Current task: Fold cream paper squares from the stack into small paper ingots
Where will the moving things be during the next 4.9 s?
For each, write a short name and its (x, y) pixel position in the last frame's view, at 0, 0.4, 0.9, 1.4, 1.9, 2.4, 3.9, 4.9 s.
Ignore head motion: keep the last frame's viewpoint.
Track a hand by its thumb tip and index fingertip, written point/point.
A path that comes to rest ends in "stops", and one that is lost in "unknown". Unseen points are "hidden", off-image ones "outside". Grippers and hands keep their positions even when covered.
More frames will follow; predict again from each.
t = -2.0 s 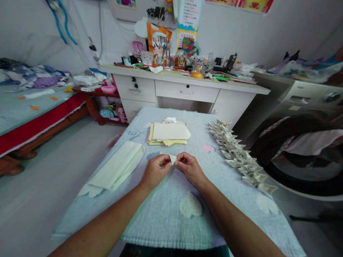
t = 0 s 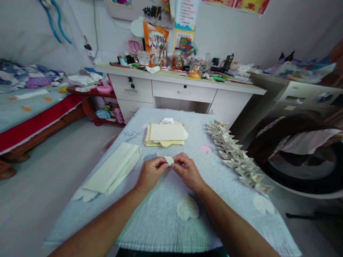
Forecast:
small folded cream paper ingot: (169, 161) (170, 161) (170, 161) (172, 162) (172, 166) (169, 160) (184, 143) (223, 125)
left hand: (168, 164)/(170, 164) (170, 166)/(170, 167) (169, 166)/(169, 168) (173, 168)/(167, 164) (172, 168)/(173, 163) (168, 160)/(166, 159) (166, 161)/(166, 158) (167, 163)/(167, 161)
right hand: (171, 165)/(170, 165) (172, 166)/(172, 166) (172, 165)/(171, 166) (174, 165)/(175, 168) (176, 165)/(176, 164) (173, 167)/(177, 162) (190, 147)/(191, 149) (229, 128)/(225, 128)

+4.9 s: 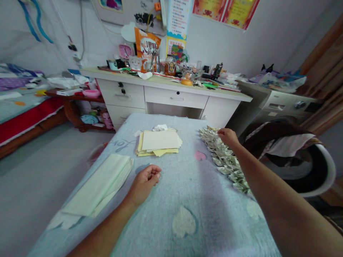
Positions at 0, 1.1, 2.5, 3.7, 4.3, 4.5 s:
left hand: (161, 175)/(161, 172) (156, 171)/(157, 171) stops
right hand: (221, 135)/(217, 135) (161, 149)/(159, 145) (151, 153)/(149, 148) (155, 140)/(153, 142) (154, 144)/(154, 144) (152, 146)/(155, 146)

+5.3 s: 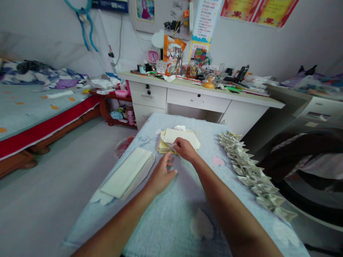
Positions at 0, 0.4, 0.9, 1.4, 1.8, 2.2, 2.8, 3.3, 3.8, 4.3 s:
creased cream paper square: (171, 146) (171, 149) (172, 148) (173, 154) (184, 168) (189, 164) (189, 173) (187, 170) (192, 167) (189, 171)
left hand: (176, 171)/(173, 153) (175, 166)/(173, 151) (175, 156)/(175, 149) unknown
right hand: (175, 147)/(174, 147) (174, 147)/(177, 148) (174, 145)/(178, 146) (185, 163)/(190, 164) (198, 184)/(201, 183) (201, 173)/(198, 170) (205, 170)/(204, 154) (198, 177)/(197, 174) (200, 171)/(197, 173) unknown

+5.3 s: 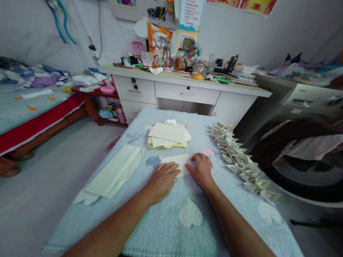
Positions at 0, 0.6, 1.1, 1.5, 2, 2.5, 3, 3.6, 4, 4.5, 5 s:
creased cream paper square: (177, 163) (178, 165) (177, 164) (179, 163) (180, 164) (178, 166) (178, 171) (180, 176) (181, 174) (179, 173) (179, 169)
left hand: (175, 179)/(183, 173) (172, 170)/(175, 163) (169, 169)/(171, 150) (171, 166)/(162, 147) (173, 167)/(173, 162) (168, 161)/(169, 162) (173, 167)/(171, 169) (173, 168)/(168, 171) (176, 172)/(176, 170) (173, 167)/(167, 153) (172, 169)/(176, 163)
right hand: (188, 164)/(191, 160) (185, 163)/(189, 156) (185, 164)/(188, 156) (188, 160)/(185, 156) (191, 160)/(192, 161) (189, 162)/(191, 167) (185, 165)/(186, 169) (185, 166)/(187, 170) (187, 163)/(189, 169) (184, 162)/(185, 166) (186, 160)/(187, 158)

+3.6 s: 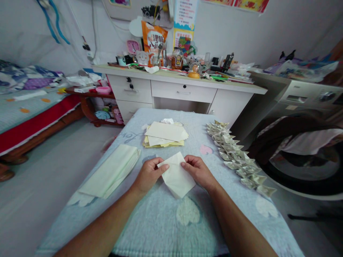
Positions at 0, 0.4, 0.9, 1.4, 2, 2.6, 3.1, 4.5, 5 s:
creased cream paper square: (177, 174) (177, 173) (176, 171) (177, 167) (177, 171) (179, 171) (179, 172) (176, 168) (175, 166)
left hand: (169, 166)/(165, 170) (172, 170)/(173, 168) (170, 166)/(164, 151) (169, 168)/(173, 162) (169, 173)/(173, 162) (172, 177)/(178, 172) (173, 183)/(176, 169) (169, 177)/(172, 176) (169, 172)/(173, 171)
right hand: (182, 164)/(184, 168) (183, 161)/(186, 167) (181, 160)/(182, 164) (183, 159)/(184, 156) (184, 162)/(183, 156) (185, 164)/(183, 158) (188, 173)/(184, 164) (181, 185)/(177, 179) (182, 177)/(179, 174)

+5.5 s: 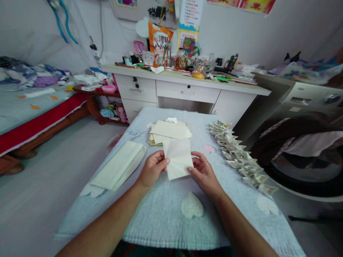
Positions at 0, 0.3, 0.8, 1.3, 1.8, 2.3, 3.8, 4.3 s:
left hand: (171, 160)/(170, 159) (171, 159)/(169, 161) (172, 161)/(169, 155) (174, 165)/(171, 154) (167, 176)/(175, 169) (173, 177)/(175, 176) (172, 169)/(172, 147) (173, 176)/(176, 175)
right hand: (189, 168)/(191, 154) (189, 167)/(191, 155) (189, 177)/(180, 163) (185, 178)/(178, 175) (185, 179)/(181, 178) (186, 180)/(184, 178) (185, 180)/(183, 178) (184, 176)/(182, 176)

